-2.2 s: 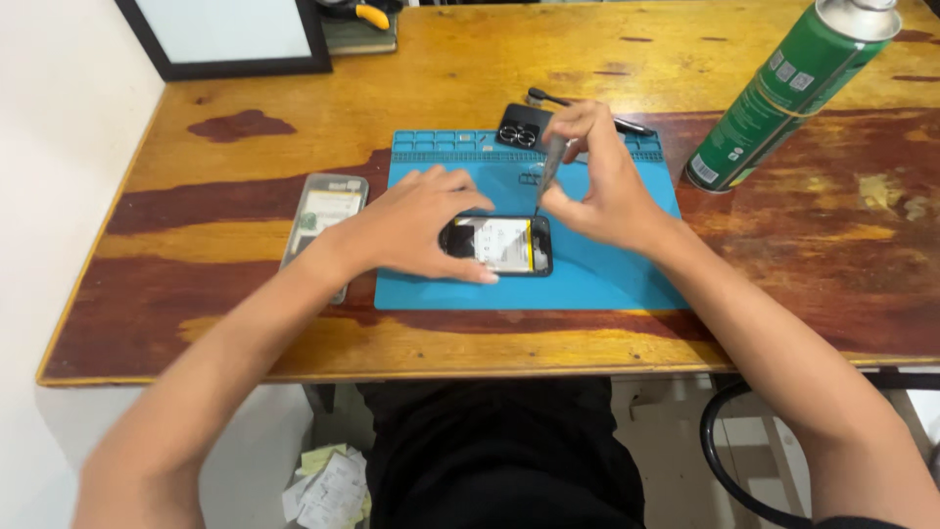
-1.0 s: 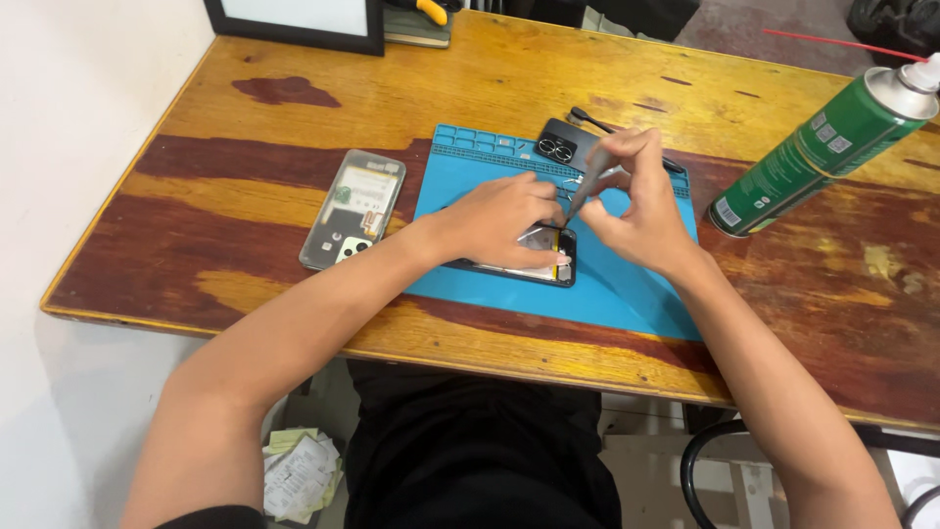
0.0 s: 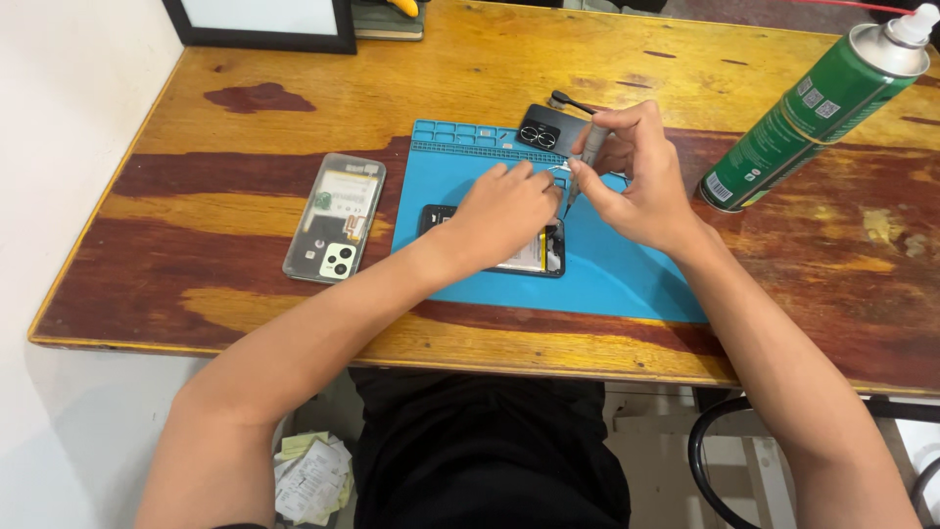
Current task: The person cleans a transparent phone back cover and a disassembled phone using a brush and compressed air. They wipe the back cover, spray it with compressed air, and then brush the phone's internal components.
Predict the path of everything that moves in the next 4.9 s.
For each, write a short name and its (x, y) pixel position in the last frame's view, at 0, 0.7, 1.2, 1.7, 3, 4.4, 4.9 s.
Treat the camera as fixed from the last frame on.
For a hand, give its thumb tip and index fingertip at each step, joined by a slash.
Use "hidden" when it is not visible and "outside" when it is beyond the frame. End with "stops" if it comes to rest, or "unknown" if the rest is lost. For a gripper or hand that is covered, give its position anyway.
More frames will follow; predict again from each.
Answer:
gray precision screwdriver: (586, 162) (579, 161) (574, 169) stops
left hand: (545, 221)/(546, 205) (527, 219)/(533, 201) (531, 233)/(538, 219) (563, 191)/(583, 169) (557, 191)/(563, 182) (562, 208)/(558, 185) (552, 183)/(555, 123)
right hand: (575, 163)/(602, 123) (569, 168)/(594, 128) (560, 179)/(587, 138) (578, 160)/(608, 161) (571, 177)/(592, 162) (574, 171)/(603, 160) (573, 174)/(592, 156)

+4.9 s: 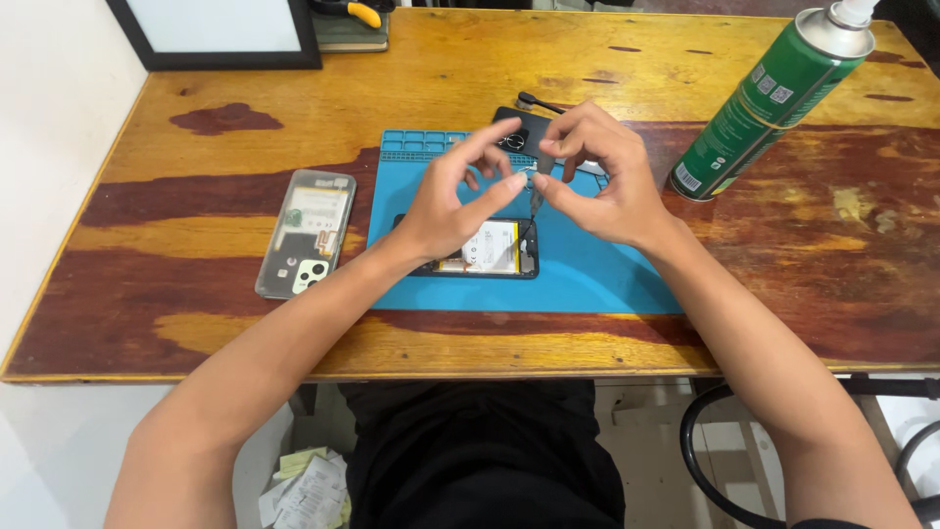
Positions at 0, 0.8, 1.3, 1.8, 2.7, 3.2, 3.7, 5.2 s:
left hand: (517, 188)/(518, 129) (519, 189)/(522, 154) (513, 299)/(524, 203) (514, 298)/(514, 218) (540, 216)/(516, 195) (532, 210)/(535, 185) (532, 200)/(539, 187) (502, 169)/(497, 205)
right hand: (538, 179)/(555, 160) (537, 170)/(554, 154) (538, 176)/(550, 158) (536, 177)/(548, 160) (534, 182)/(551, 182) (530, 185)/(553, 185) (541, 168)/(557, 167) (540, 170)/(555, 170)

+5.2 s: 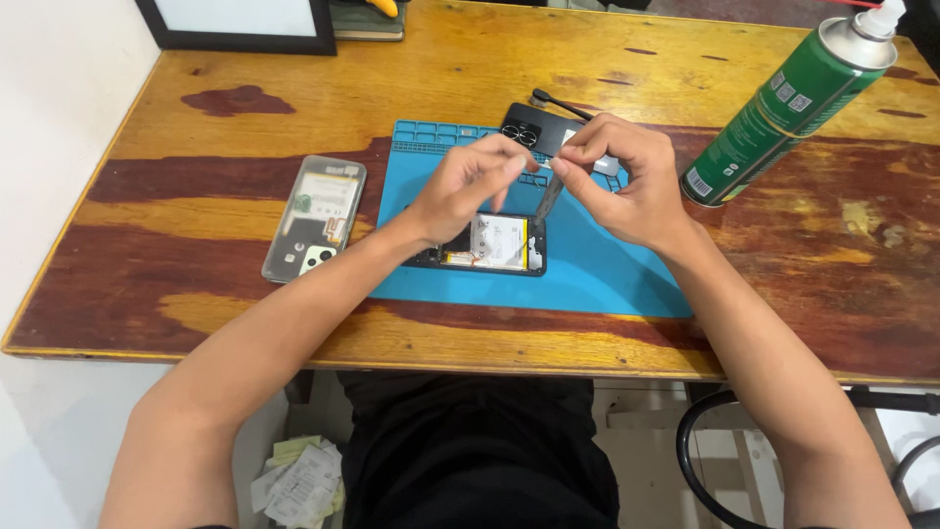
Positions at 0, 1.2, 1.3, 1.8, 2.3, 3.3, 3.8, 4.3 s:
left hand: (520, 163)/(511, 199) (536, 181)/(517, 207) (535, 183)/(512, 208) (534, 182)/(515, 209) (536, 184)/(518, 206) (558, 208)/(565, 207) (563, 225)/(557, 210) (563, 220)/(541, 209)
right hand: (557, 166)/(573, 167) (565, 158)/(580, 144) (564, 161)/(579, 146) (560, 168)/(576, 153) (558, 170)/(576, 155) (547, 173)/(581, 172) stops

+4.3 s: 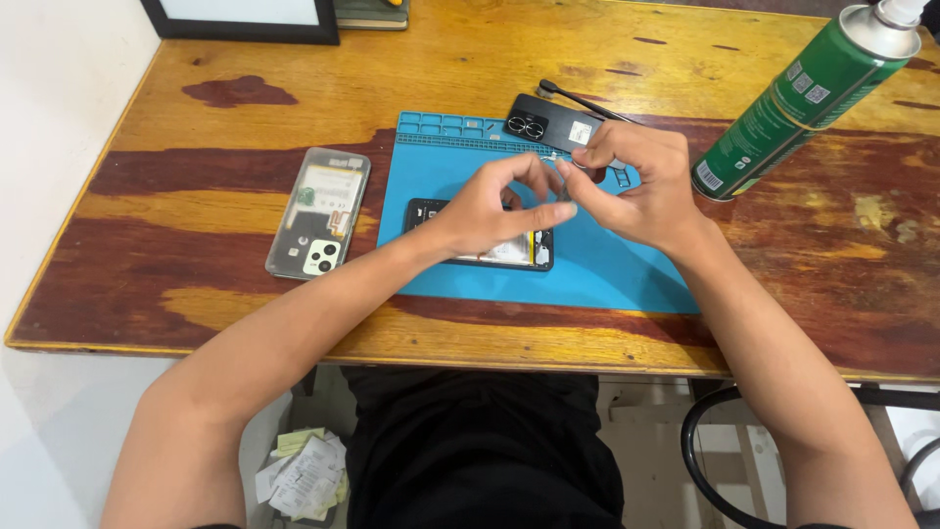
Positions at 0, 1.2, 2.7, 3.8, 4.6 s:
left hand: (571, 215)/(548, 205) (544, 188)/(569, 179) (562, 204)/(577, 191) (576, 227)/(554, 198) (573, 205)/(578, 194)

